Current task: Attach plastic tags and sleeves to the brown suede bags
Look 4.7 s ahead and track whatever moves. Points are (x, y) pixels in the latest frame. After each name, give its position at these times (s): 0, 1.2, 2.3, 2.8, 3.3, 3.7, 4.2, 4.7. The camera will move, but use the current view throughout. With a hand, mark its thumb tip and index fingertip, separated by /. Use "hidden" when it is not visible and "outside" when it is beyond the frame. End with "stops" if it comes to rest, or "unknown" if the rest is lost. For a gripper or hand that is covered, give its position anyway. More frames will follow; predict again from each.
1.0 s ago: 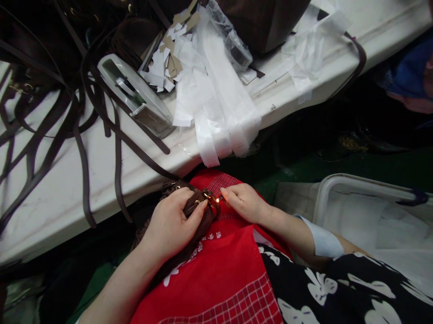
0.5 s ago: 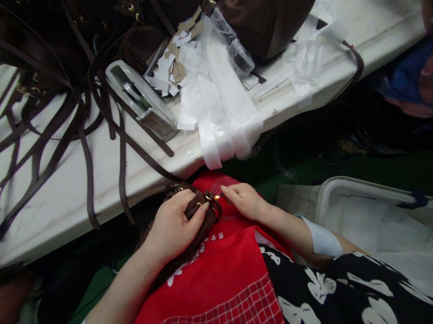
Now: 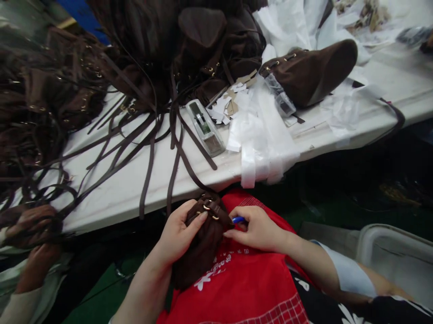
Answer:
brown suede fringed bag: (199, 245) (173, 272) outside outside (160, 272) (173, 290) (182, 300) (189, 291)
blue lighter: (238, 221) (208, 205) (189, 234) (202, 251) (209, 254) (218, 229) (211, 224) (207, 221)
left hand: (207, 213)/(207, 217) (171, 246)/(184, 234) unknown
right hand: (227, 234)/(230, 226) (198, 210)/(196, 211) (187, 251)/(180, 245) (194, 285)/(195, 267) (196, 274)/(207, 269) (211, 237)/(203, 232) (201, 237)/(207, 234) (197, 236)/(205, 233)

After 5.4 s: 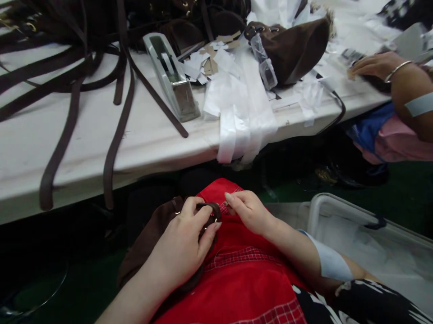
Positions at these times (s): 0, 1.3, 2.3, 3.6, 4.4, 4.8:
brown suede fringed bag: (157, 238) (154, 249) (133, 266) (141, 254) (158, 242) (157, 243)
blue lighter: (229, 206) (224, 211) (225, 204) (216, 210) (215, 222) (216, 222)
left hand: (215, 223)/(215, 221) (228, 236)/(212, 226) (193, 226)/(195, 224) (197, 239)/(193, 245) (202, 236)/(197, 242) (203, 235)/(199, 240)
right hand: (225, 195)/(237, 214) (223, 203)/(236, 219) (219, 205)/(205, 203) (212, 204)/(224, 222) (211, 214)/(226, 227) (212, 213)/(225, 227)

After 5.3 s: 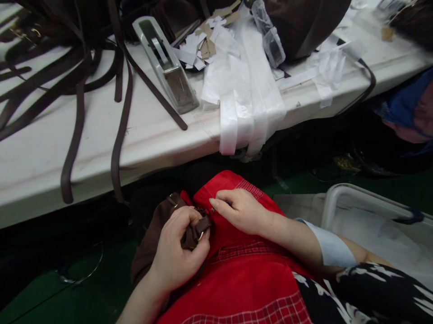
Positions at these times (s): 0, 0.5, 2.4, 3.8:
brown suede fringed bag: (156, 238) (155, 238) (128, 237) hidden
blue lighter: (216, 208) (224, 207) (210, 108) hidden
left hand: (203, 228)/(198, 236) (204, 230)/(200, 237) (174, 225)/(179, 219) unknown
right hand: (209, 201)/(225, 214) (209, 204)/(226, 215) (205, 104)/(208, 116) unknown

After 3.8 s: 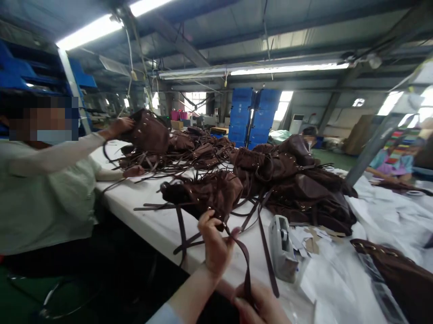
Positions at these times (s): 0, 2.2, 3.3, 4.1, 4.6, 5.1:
brown suede fringed bag: (203, 195) (222, 220) (222, 220) (222, 220) (220, 220) (219, 225)
translucent plastic sleeve: hidden (312, 287) (327, 304) outside (209, 310) (216, 307)
translucent plastic sleeve: hidden hidden hidden outside (200, 319) (200, 319)
left hand: (229, 228)/(219, 226) (224, 309)/(220, 310) (222, 312)/(220, 313) outside (213, 319)/outside (212, 297)/(210, 304)

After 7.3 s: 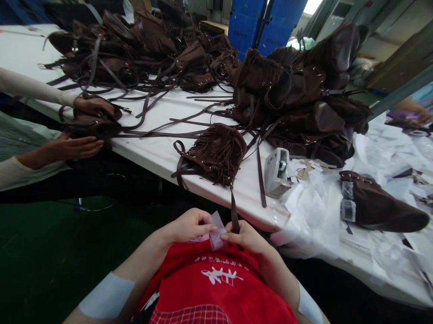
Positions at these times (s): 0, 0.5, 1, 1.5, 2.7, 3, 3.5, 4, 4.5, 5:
left hand: (217, 228)/(211, 233) (222, 224)/(209, 230) (225, 226)/(214, 229) (225, 216)/(217, 221) (212, 239)/(204, 244) (217, 241)/(215, 236) (222, 231)/(213, 234) (224, 239)/(215, 240) (226, 242)/(223, 240) (226, 232)/(223, 238)
right hand: (222, 238)/(227, 240) (221, 236)/(224, 238) (221, 238)/(225, 239) (221, 237)/(227, 238) (219, 215)/(223, 220) (215, 218)/(224, 222) (245, 192)/(232, 199) (240, 189)/(230, 198) (239, 193)/(221, 204) (243, 195)/(223, 205)

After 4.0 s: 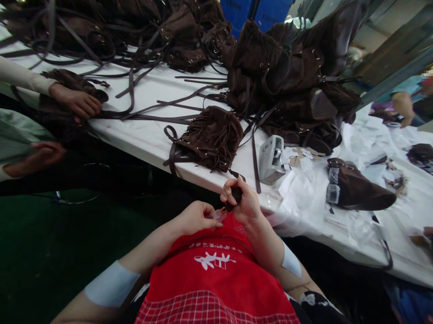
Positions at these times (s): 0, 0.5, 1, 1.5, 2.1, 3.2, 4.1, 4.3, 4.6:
translucent plastic sleeve: (219, 216) (219, 218) (217, 218) (210, 211) (213, 209) (214, 204) (216, 199) stops
left hand: (221, 224)/(212, 225) (224, 227)/(220, 226) (224, 217)/(221, 224) (218, 209)/(215, 213) (218, 211)/(218, 212) (219, 208)/(220, 204) (216, 204)/(215, 196) (216, 207)/(215, 198) (219, 205)/(218, 195)
right hand: (238, 176)/(228, 185) (237, 180)/(218, 190) (241, 181)/(220, 192) (223, 194)/(219, 199) (222, 196)/(217, 200) (228, 186)/(214, 190) (231, 184)/(217, 187) (232, 183)/(219, 187) (228, 186)/(215, 189)

